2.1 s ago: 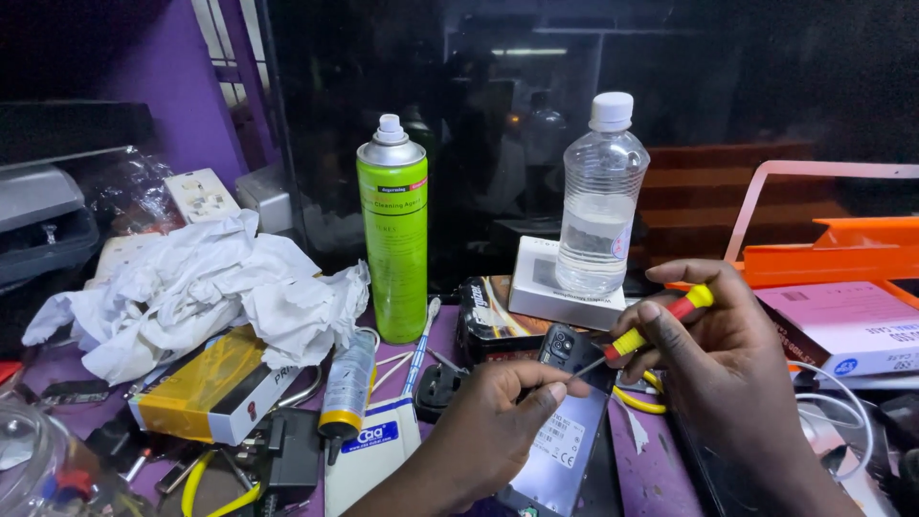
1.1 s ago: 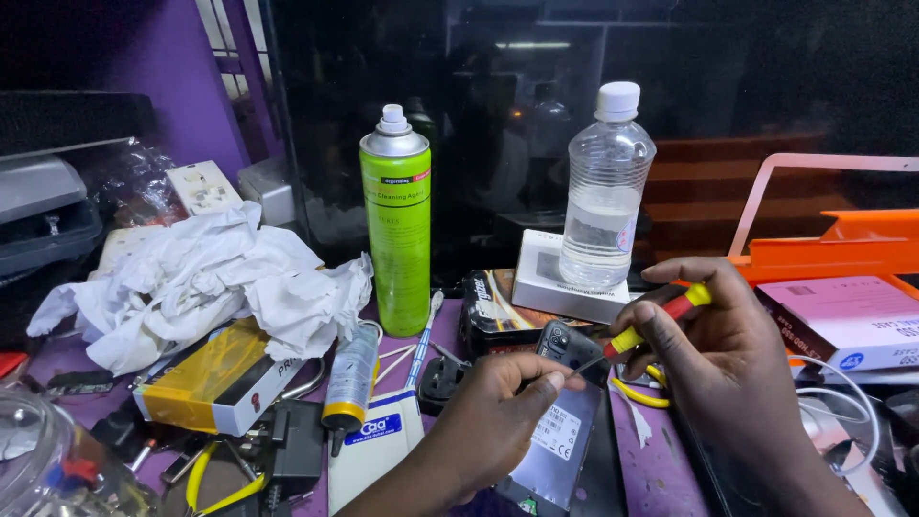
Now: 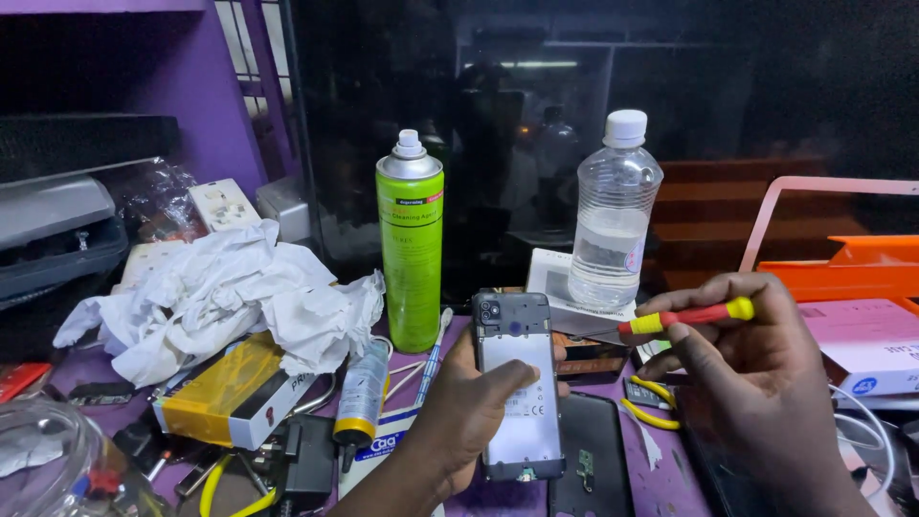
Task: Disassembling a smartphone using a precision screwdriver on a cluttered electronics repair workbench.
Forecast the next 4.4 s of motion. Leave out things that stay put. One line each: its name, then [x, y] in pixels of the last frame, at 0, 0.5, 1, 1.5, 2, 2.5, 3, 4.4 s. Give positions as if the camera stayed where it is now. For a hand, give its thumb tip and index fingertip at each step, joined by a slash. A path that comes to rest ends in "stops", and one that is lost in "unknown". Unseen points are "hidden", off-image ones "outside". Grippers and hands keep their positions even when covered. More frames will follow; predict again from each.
red and yellow precision screwdriver: [668, 320] [661, 331] [651, 335] [647, 336] [637, 340] [633, 347] stops
left hand: [532, 368]/[527, 323] [539, 362]/[554, 338] [541, 366]/[557, 347] [541, 363]/[555, 344] stops
right hand: [682, 333]/[698, 305] [666, 346]/[692, 323] [651, 350]/[678, 325] [647, 348]/[676, 330] [633, 359]/[650, 334] [631, 345]/[653, 362] [632, 343]/[641, 354] [629, 346]/[629, 349]

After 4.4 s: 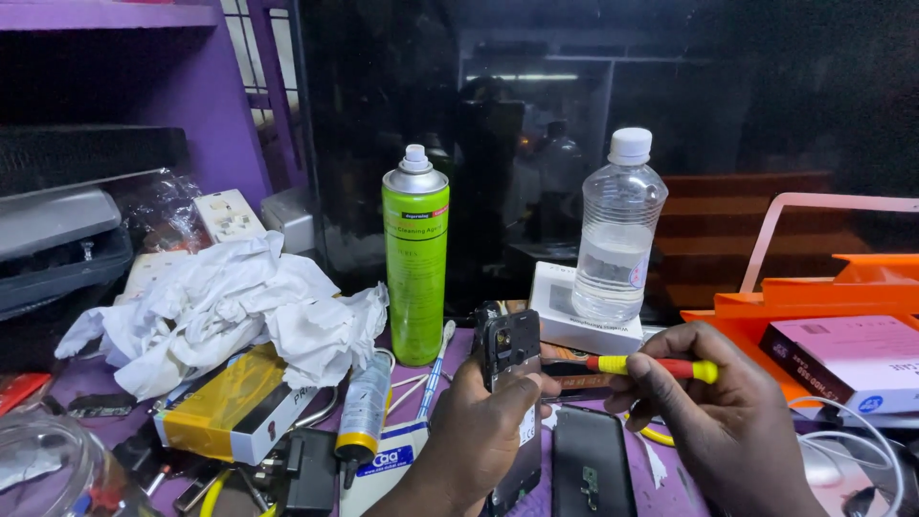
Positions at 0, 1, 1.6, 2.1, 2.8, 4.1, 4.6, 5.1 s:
red and yellow precision screwdriver: [636, 366] [643, 363] [641, 366] [643, 373] [629, 367] [621, 370] stops
left hand: [539, 379]/[555, 359] [541, 371]/[550, 355] [539, 370]/[551, 357] [545, 384]/[548, 361] [537, 383]/[545, 365] [540, 389]/[541, 356] [540, 388]/[546, 354] [551, 392]/[556, 357]
right hand: [636, 362]/[636, 365] [646, 358]/[648, 361] [643, 362]/[647, 367] [643, 356]/[658, 407] [642, 364]/[641, 376] [634, 354]/[636, 393] [618, 372]/[636, 395] [620, 361]/[639, 384]

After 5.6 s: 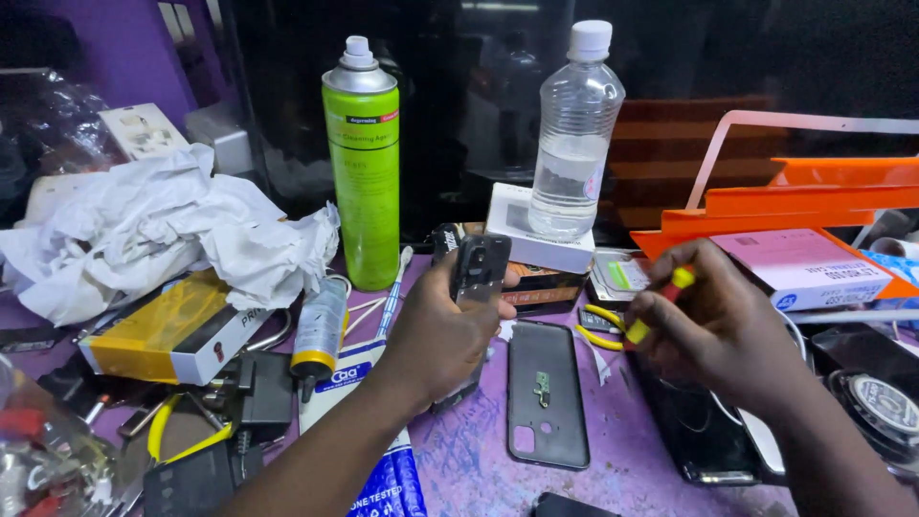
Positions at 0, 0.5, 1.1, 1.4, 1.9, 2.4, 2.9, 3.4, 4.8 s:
black smartphone with back cover removed: [467, 319] [473, 323] [488, 365] [484, 383] [491, 394] [496, 395] [503, 386] [502, 389] [460, 293]
red and yellow precision screwdriver: [649, 316] [649, 334] [664, 278] [619, 241] [604, 259] [609, 257] [607, 253] [603, 254] [617, 242]
left hand: [500, 299]/[513, 275] [506, 306]/[511, 270] [524, 315]/[498, 220] [528, 318]/[536, 295] [535, 314]/[543, 311] [527, 304]/[549, 310] [519, 292]/[545, 313] [520, 295]/[543, 319] [464, 252]/[460, 239]
right hand: [650, 304]/[650, 285] [642, 318]/[652, 308] [660, 258]/[674, 242] [623, 216]/[630, 203] [608, 236]/[608, 222] [612, 237]/[616, 219] [615, 232]/[617, 215] [608, 235]/[612, 217] [627, 241]/[639, 214]

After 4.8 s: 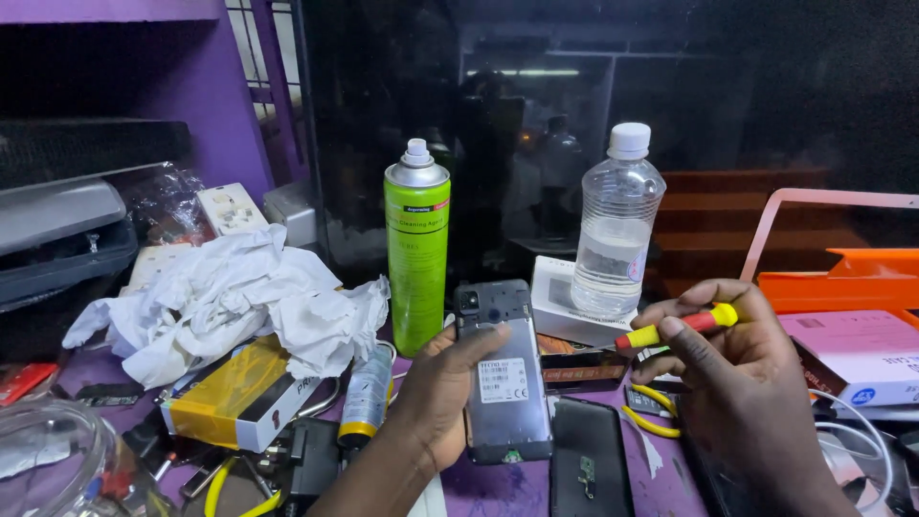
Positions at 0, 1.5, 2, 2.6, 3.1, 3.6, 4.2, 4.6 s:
black smartphone with back cover removed: [503, 372] [497, 369] [495, 370] [496, 374] [492, 374] [488, 374] [494, 381] [484, 370]
red and yellow precision screwdriver: [663, 330] [618, 360] [615, 361] [615, 363] [606, 364] [597, 366] [597, 369] [591, 372]
left hand: [507, 332]/[503, 316] [531, 366]/[536, 350] [534, 367]/[532, 344] [530, 372]/[542, 351] [524, 372]/[530, 354] [523, 369]/[513, 353] [526, 377]/[493, 355] [518, 370]/[511, 349]
right hand: [674, 330]/[685, 303] [613, 374]/[641, 362] [612, 377]/[640, 363] [608, 371]/[629, 357] [605, 373]/[623, 378] [596, 368]/[601, 366] [600, 371]/[616, 380] [594, 368]/[610, 401]

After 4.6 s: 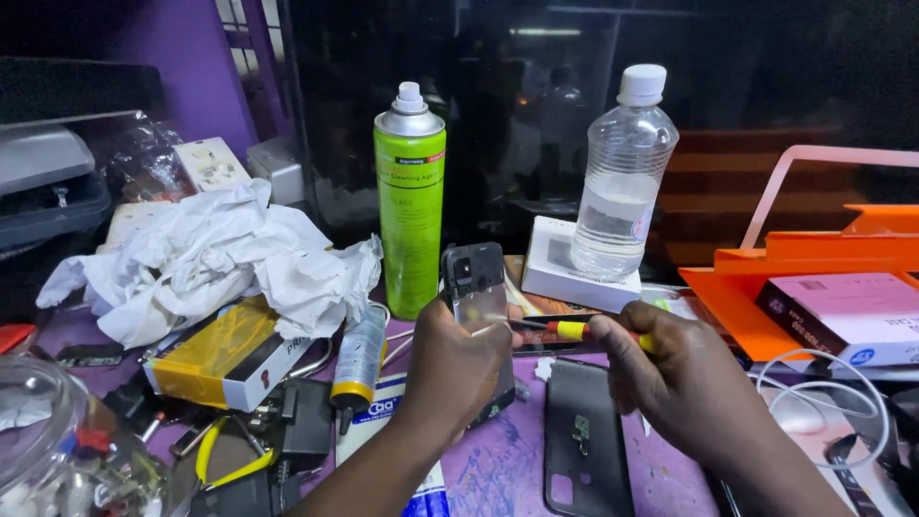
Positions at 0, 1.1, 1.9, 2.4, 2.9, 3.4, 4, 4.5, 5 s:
black smartphone with back cover removed: [480, 333] [484, 340] [485, 341] [482, 338] [491, 336] [503, 345] [515, 344] [535, 391] [538, 395]
red and yellow precision screwdriver: [590, 335] [589, 333] [594, 334] [601, 328] [673, 337] [756, 479] [748, 471] [680, 308] [659, 324]
left hand: [515, 333]/[508, 312] [519, 341]/[494, 317] [520, 339]/[506, 322] [528, 336]/[527, 308] [519, 331]/[533, 304] [518, 350]/[543, 311] [533, 350]/[533, 315] [555, 371]/[572, 351] [570, 365]/[578, 361]
right hand: [594, 331]/[609, 364] [589, 332]/[609, 359] [593, 331]/[617, 362] [606, 318]/[613, 341] [669, 326]/[689, 301] [733, 447]/[751, 438] [728, 441]/[735, 423] [677, 276]/[690, 261] [659, 300]/[664, 280]

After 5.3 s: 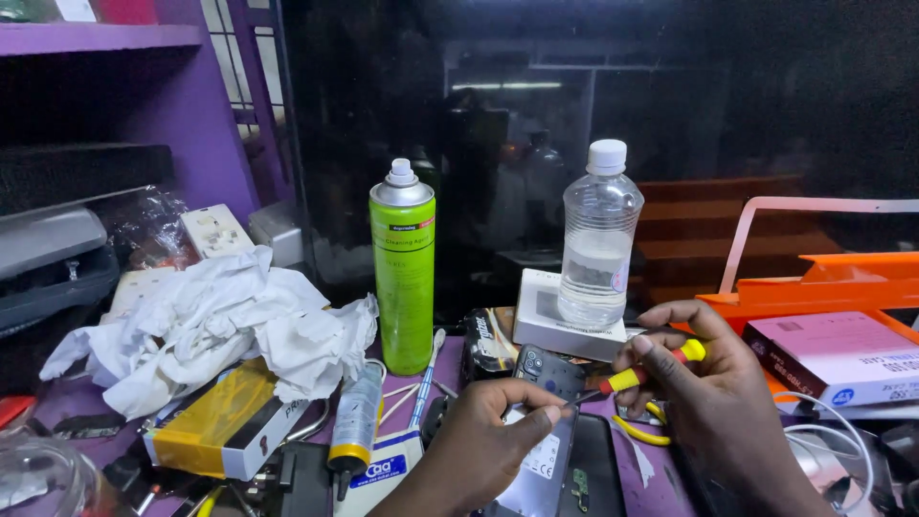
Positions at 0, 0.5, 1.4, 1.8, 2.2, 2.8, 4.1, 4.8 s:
black smartphone with back cover removed: [536, 438] [534, 442] [532, 444] [532, 446] [531, 446] [529, 429] [503, 353] [498, 355]
left hand: [556, 409]/[570, 412] [552, 408]/[572, 413] [552, 403]/[568, 416] [551, 407]/[568, 416] [549, 405]/[566, 416] [539, 432]/[515, 320] [542, 397]/[532, 341] [538, 392]/[520, 335]
right hand: [643, 346]/[644, 329] [640, 347]/[643, 327] [639, 348]/[644, 329] [638, 349]/[642, 333] [634, 348]/[637, 335] [648, 346]/[653, 330] [645, 370]/[652, 356] [643, 369]/[650, 354]

